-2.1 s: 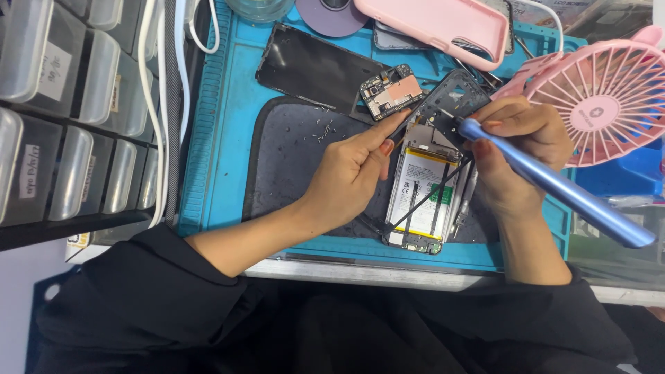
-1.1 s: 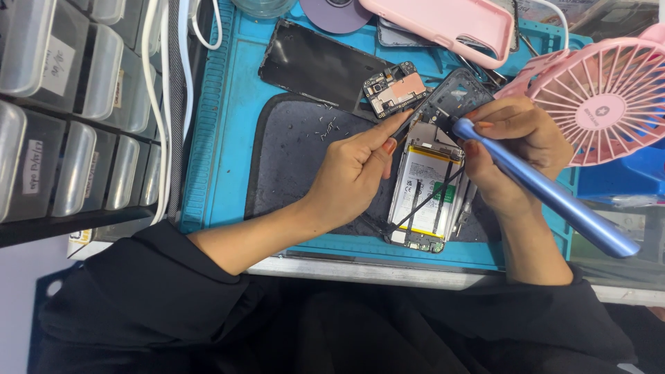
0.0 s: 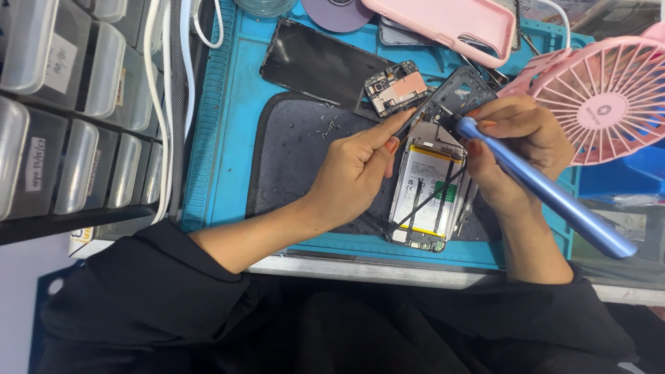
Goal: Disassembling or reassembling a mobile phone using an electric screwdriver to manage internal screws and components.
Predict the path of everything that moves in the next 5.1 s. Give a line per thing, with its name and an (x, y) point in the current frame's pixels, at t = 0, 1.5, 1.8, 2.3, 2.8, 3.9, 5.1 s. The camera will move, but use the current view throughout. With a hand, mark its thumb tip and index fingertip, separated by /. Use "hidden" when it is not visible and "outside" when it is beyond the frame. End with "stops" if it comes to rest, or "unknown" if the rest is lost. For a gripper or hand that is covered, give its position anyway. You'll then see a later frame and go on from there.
blue electric screwdriver: (541, 185) (531, 187) (532, 187) (528, 190) (527, 193) (577, 166) (536, 208)
black plastic phone mid-frame: (452, 104) (451, 103) (453, 103) (453, 103) (452, 104) (439, 135) (421, 148)
left hand: (389, 144)/(410, 108) (389, 142)/(407, 108) (389, 143)/(409, 109) (389, 142)/(407, 109) (390, 142)/(406, 109) (405, 137)/(421, 118) (393, 124)/(415, 109)
right hand: (473, 139)/(489, 133) (461, 143)/(478, 139) (465, 140)/(483, 136) (457, 144)/(474, 140) (455, 150)/(472, 144) (511, 156)/(510, 139) (473, 165)/(500, 157)

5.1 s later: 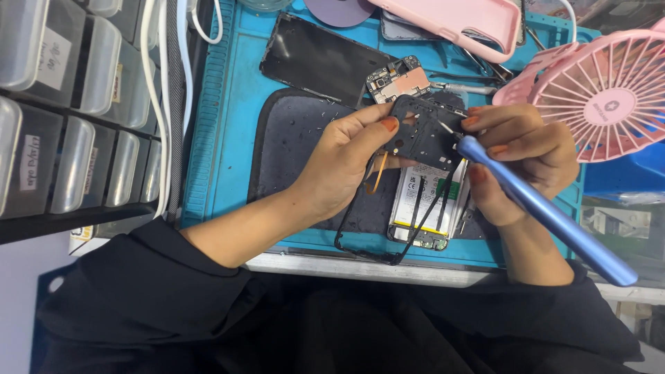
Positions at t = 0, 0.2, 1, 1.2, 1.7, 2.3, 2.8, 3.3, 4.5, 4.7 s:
blue electric screwdriver: (542, 207) (539, 207) (531, 202) (548, 191) (565, 169) (549, 162) (539, 158) (539, 160) (540, 156) (545, 148)
black plastic phone mid-frame: (424, 145) (424, 147) (426, 147) (418, 135) (432, 72) (446, 80) (449, 83) stops
left hand: (396, 121)/(418, 106) (398, 122)/(421, 107) (400, 125)/(424, 114) (388, 104)/(411, 110) (374, 76)/(382, 37) (393, 84)/(402, 46) (394, 89)/(407, 57) (396, 90)/(407, 58) (396, 90)/(411, 58) (396, 86)/(412, 56)
right hand: (477, 163)/(505, 155) (475, 164)/(503, 156) (465, 161)/(495, 153) (488, 158)/(515, 143) (513, 155)/(538, 135) (510, 161)/(512, 140) (505, 159)/(511, 138) (504, 159)/(512, 138) (501, 157)/(506, 139) (519, 147)/(506, 135)

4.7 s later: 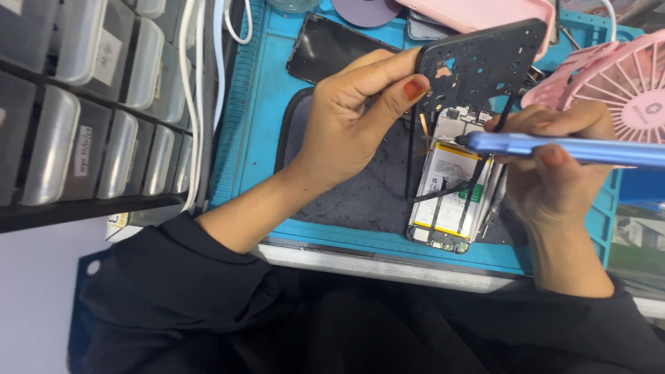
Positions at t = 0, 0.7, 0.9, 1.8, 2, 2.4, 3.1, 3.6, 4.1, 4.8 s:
blue electric screwdriver: (574, 150) (570, 149) (571, 149) (570, 149) (568, 149) (568, 148) (577, 131) (580, 125) (581, 124) (593, 131)
black plastic phone mid-frame: (473, 87) (482, 101) (482, 103) (481, 104) (483, 103) (481, 104) (488, 89) (483, 79) (485, 78) (484, 88)
left hand: (419, 85)/(437, 55) (424, 90)/(441, 73) (428, 94)/(442, 71) (429, 93)/(443, 76) (431, 91)/(440, 95) (430, 90)/(445, 77) (438, 65)/(451, 23) (437, 57)/(448, 17) (436, 61)/(447, 16) (438, 60)/(450, 21)
right hand: (546, 149)/(532, 136) (555, 155)/(540, 130) (553, 151)/(540, 132) (553, 151)/(525, 134) (549, 150)/(526, 133) (542, 149)/(534, 129) (554, 124)/(548, 109) (548, 115)/(547, 103) (549, 112)/(550, 102) (545, 115)/(552, 107)

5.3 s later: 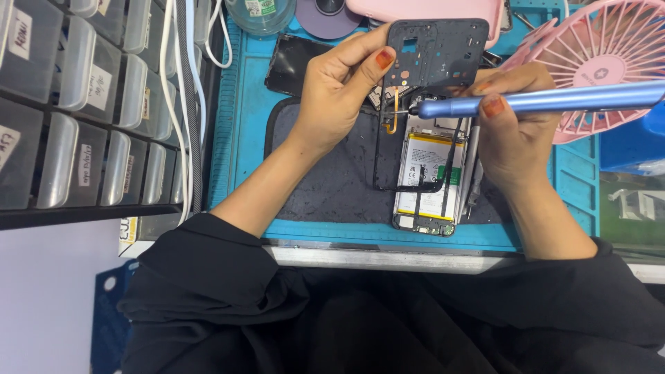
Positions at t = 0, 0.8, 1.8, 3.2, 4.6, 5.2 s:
blue electric screwdriver: (535, 102) (538, 100) (439, 144) (455, 143) (473, 140) (472, 144)
black plastic phone mid-frame: (429, 73) (427, 73) (413, 66) (423, 71) stops
left hand: (386, 57)/(393, 22) (386, 61)/(390, 37) (384, 73)/(378, 58) (396, 85)/(377, 83) (411, 113)/(386, 111) (408, 114)/(382, 116)
right hand: (486, 101)/(480, 96) (498, 97)/(495, 95) (401, 141)/(425, 146) (413, 142)/(443, 137) (434, 133)/(472, 130) (425, 139)/(468, 136)

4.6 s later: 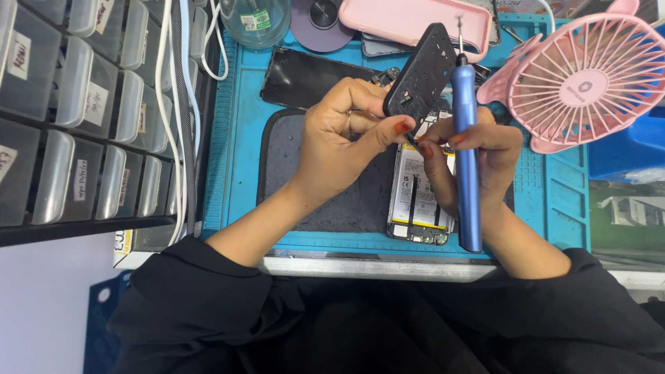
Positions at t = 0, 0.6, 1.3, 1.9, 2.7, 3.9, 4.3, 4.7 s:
blue electric screwdriver: (467, 152) (465, 155) (445, 164) (443, 162) (447, 157) (443, 156) stops
black plastic phone mid-frame: (424, 85) (422, 86) (396, 100) (376, 110) (376, 110) (377, 114) stops
left hand: (406, 126)/(381, 124) (403, 128)/(378, 129) (382, 121)/(385, 112) (384, 123)/(394, 143) (389, 126)/(396, 141) (388, 132)/(395, 145) (386, 136)/(400, 141) (385, 137)/(404, 131)
right hand: (428, 144)/(465, 142) (420, 151)/(462, 148) (413, 149)/(428, 166) (412, 146)/(426, 165) (415, 146)/(429, 156) (413, 153)/(428, 151) stops

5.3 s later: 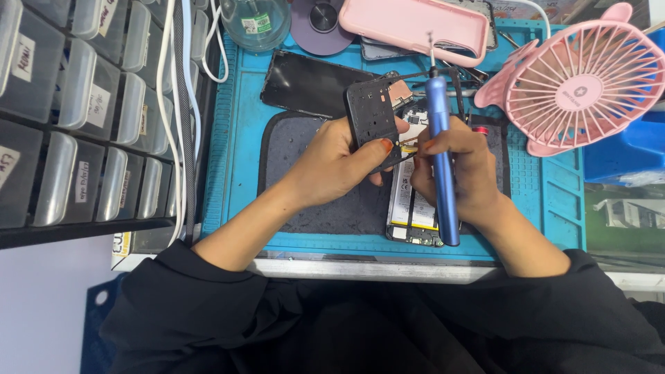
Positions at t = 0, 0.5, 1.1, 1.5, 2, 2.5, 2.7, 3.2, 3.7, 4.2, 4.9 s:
blue electric screwdriver: (443, 156) (439, 161) (436, 162) (437, 162) (441, 158) (437, 162) (437, 162) (430, 167) (428, 168) (457, 154) (434, 169)
left hand: (386, 144)/(406, 139) (386, 139)/(397, 145) (385, 137)/(393, 149) (385, 139)/(396, 145) (385, 142)/(394, 148) (385, 147)/(395, 153) (385, 147)/(398, 152) (388, 148)/(404, 144) (388, 152)/(406, 148) (383, 139)/(401, 142) (385, 144)/(400, 146)
right hand: (417, 152)/(429, 146) (407, 156)/(422, 158) (410, 154)/(421, 159) (408, 157)/(421, 157) (412, 150)/(426, 151) (412, 149)/(419, 157) (413, 150)/(418, 157) (423, 163)/(421, 167) (419, 166)/(415, 168) (436, 152)/(440, 157) (414, 157)/(417, 169)

